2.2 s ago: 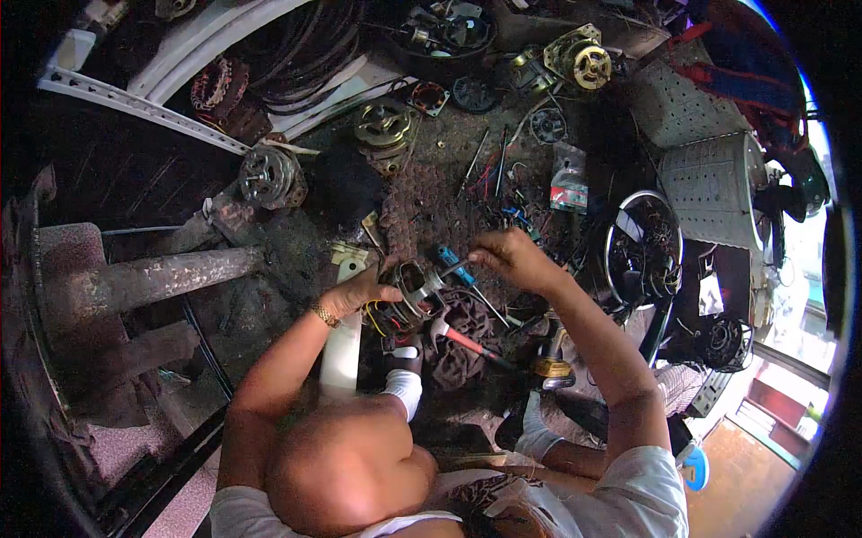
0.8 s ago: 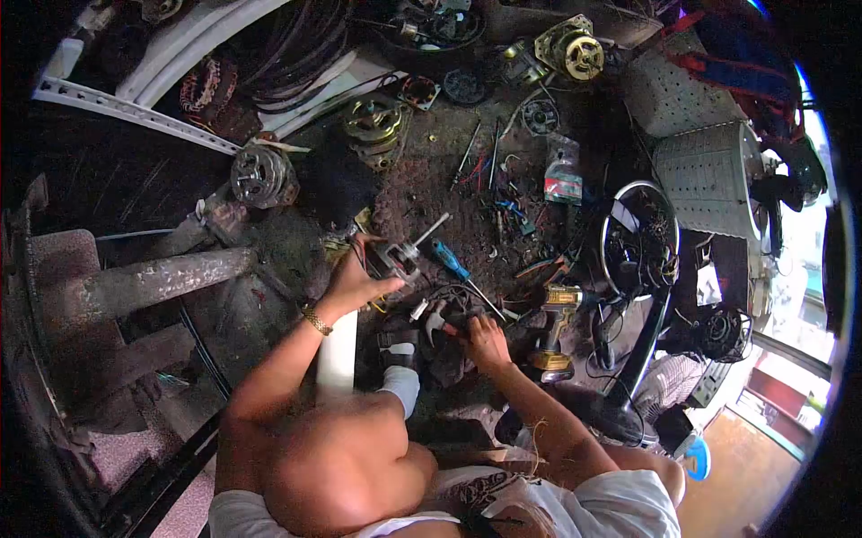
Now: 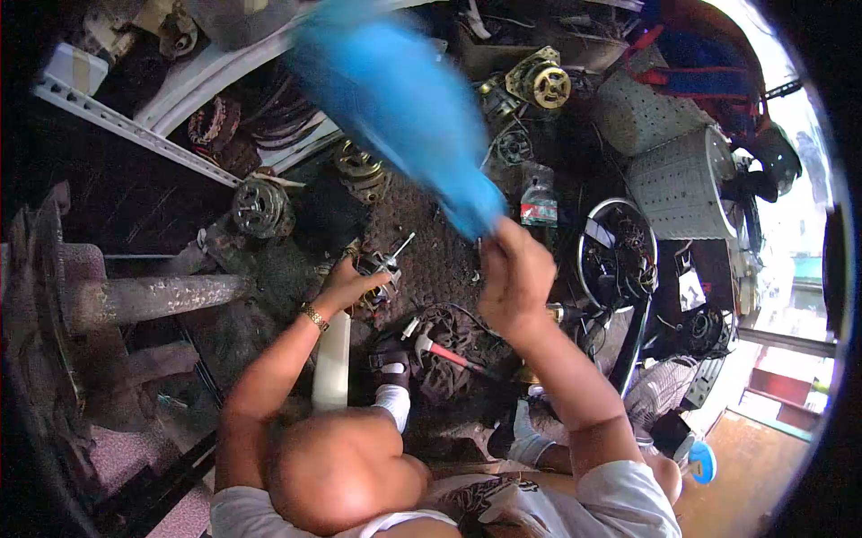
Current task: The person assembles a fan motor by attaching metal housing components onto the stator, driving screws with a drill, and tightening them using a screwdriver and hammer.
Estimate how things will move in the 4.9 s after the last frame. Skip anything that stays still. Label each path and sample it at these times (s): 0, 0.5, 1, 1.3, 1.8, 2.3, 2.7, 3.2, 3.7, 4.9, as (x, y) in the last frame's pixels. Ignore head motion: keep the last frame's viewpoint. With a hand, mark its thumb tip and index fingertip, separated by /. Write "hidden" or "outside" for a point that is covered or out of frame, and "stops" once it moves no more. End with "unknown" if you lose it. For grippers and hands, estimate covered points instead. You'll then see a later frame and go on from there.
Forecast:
fan motor with shaft and wires: (376, 272) (379, 301) (381, 313) (380, 315) (380, 315) (364, 294) (355, 281) (358, 299) (387, 318) (376, 302)
blue-handled screwdriver: (438, 168) (463, 276) (453, 247) (453, 247) (453, 247) (463, 280) (480, 235) (457, 263) (427, 268) (427, 268)
left hand: (389, 279)/(374, 262) (368, 299)/(371, 276) (363, 301)/(387, 289) (362, 301)/(386, 286) (360, 299)/(383, 289) (369, 297)/(386, 298) (364, 287)/(382, 281) (366, 298)/(392, 302) (354, 292)/(402, 298) (384, 331)/(372, 269)
right hand: (476, 251)/(475, 218) (465, 282)/(466, 246) (440, 277)/(447, 272) (436, 272)/(444, 268) (433, 268)/(446, 266) (469, 320)/(477, 312) (495, 275)/(497, 268) (467, 307)/(480, 281) (435, 271)/(441, 266) (432, 277)/(441, 272)

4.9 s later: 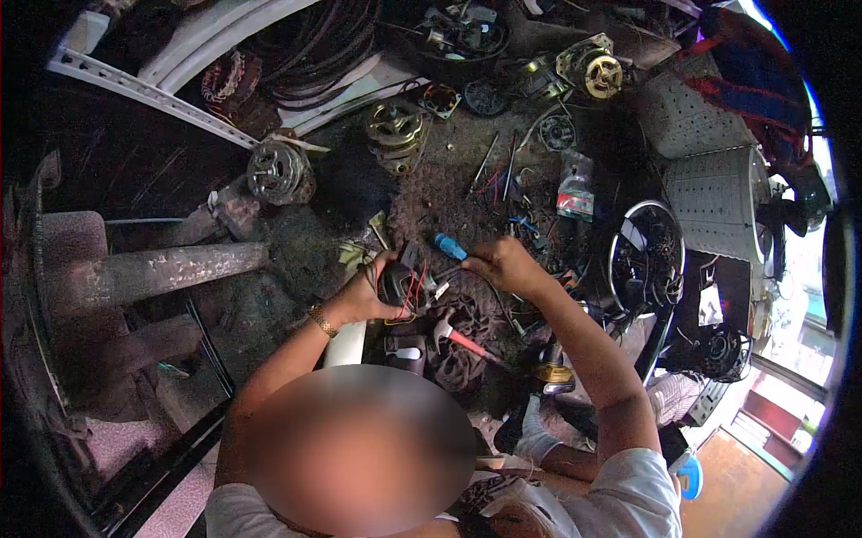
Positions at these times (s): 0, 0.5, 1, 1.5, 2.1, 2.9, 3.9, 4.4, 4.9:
fan motor with shaft and wires: (401, 286) (402, 284) (390, 258) (406, 280) (403, 291) (406, 289) (401, 287) stops
blue-handled screwdriver: (458, 253) (458, 253) (465, 214) (472, 270) (472, 270) (472, 270) (474, 272) (499, 292) (499, 292)
left hand: (407, 319)/(398, 249) (410, 299)/(395, 252) (398, 257)/(386, 237) (396, 276)/(393, 251) (385, 293)/(402, 257) (386, 280)/(398, 260) (360, 261)/(393, 262) (378, 282)/(399, 271) (386, 293)/(400, 267)
right hand: (466, 265)/(474, 261) (483, 258)/(484, 238) (502, 246)/(492, 227) (508, 265)/(518, 225) (462, 259)/(469, 256) (483, 269)/(497, 254) (511, 293)/(509, 272) (462, 263)/(468, 252) (463, 263)/(467, 254)

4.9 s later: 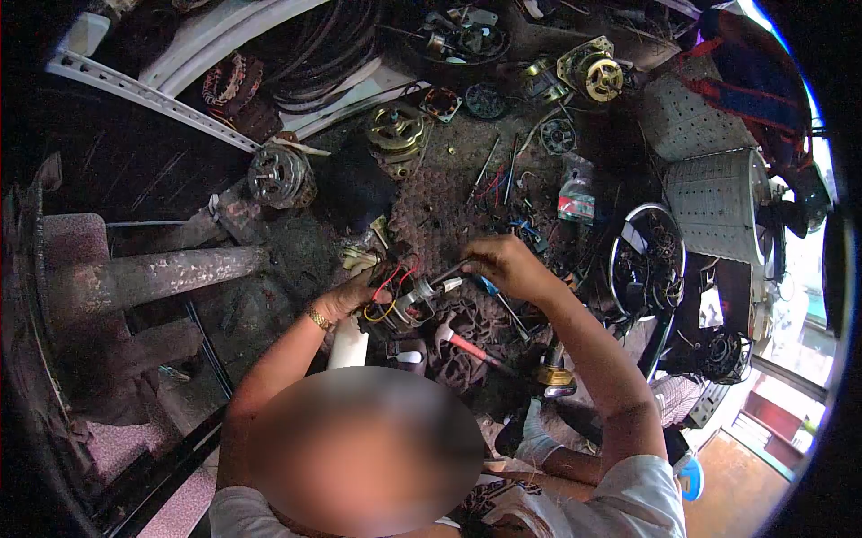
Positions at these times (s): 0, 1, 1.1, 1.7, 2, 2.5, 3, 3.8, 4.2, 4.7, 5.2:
left hand: (388, 297)/(402, 271) (397, 306)/(404, 266) (396, 306)/(404, 269) (400, 309)/(411, 276) (394, 306)/(407, 273) (399, 305)/(407, 269) (394, 302)/(408, 276) (395, 303)/(407, 272) (391, 298)/(406, 274) (395, 304)/(396, 265) (398, 313)/(405, 264)
right hand: (464, 268)/(469, 259) (463, 272)/(470, 267) (466, 274)/(472, 267) (462, 288)/(462, 273) (459, 286)/(466, 278) (460, 284)/(462, 268) (464, 273)/(466, 270) (467, 268)/(484, 271) (465, 282)/(467, 270) (463, 280)/(473, 277) (464, 281)/(473, 276)

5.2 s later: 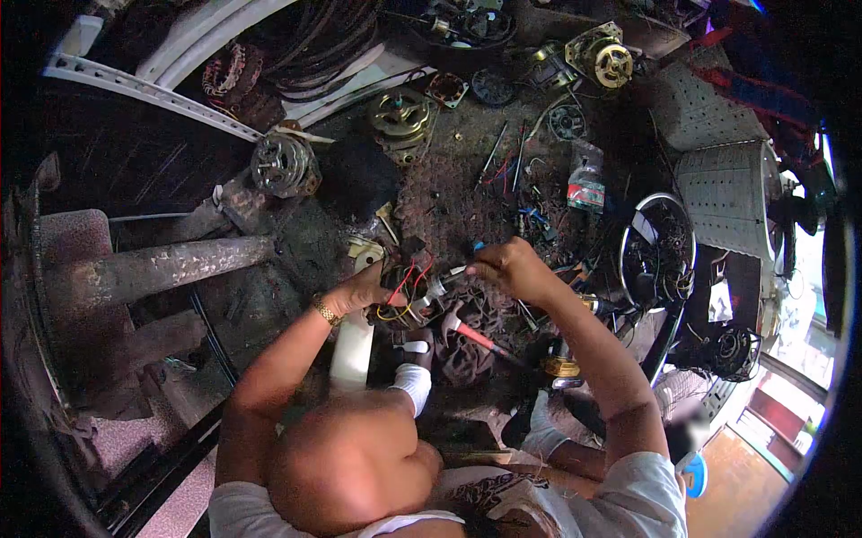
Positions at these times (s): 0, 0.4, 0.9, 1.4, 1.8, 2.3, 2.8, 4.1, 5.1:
fan motor with shaft and wires: (409, 295) (402, 251) (401, 254) (404, 276) (406, 292) (412, 286) (398, 257) (406, 306) (400, 315)
blue-handled screwdriver: (480, 249) (495, 267) (385, 234) (492, 228) (488, 221) (491, 221) (503, 198) (478, 232) (478, 232)
left hand: (403, 303)/(411, 252) (420, 279)/(396, 233) (422, 265)/(393, 227) (402, 281)/(400, 244) (380, 277)/(404, 257) (385, 255)/(428, 257) (385, 249)/(425, 250) (390, 276)/(414, 274) (389, 291)/(406, 276)
right hand: (471, 270)/(481, 265) (501, 289)/(511, 273) (461, 269)/(436, 222) (498, 250)/(493, 207) (472, 258)/(481, 251) (495, 238)/(502, 217) (517, 246)/(519, 240) (467, 274)/(472, 264) (467, 283)/(469, 273)

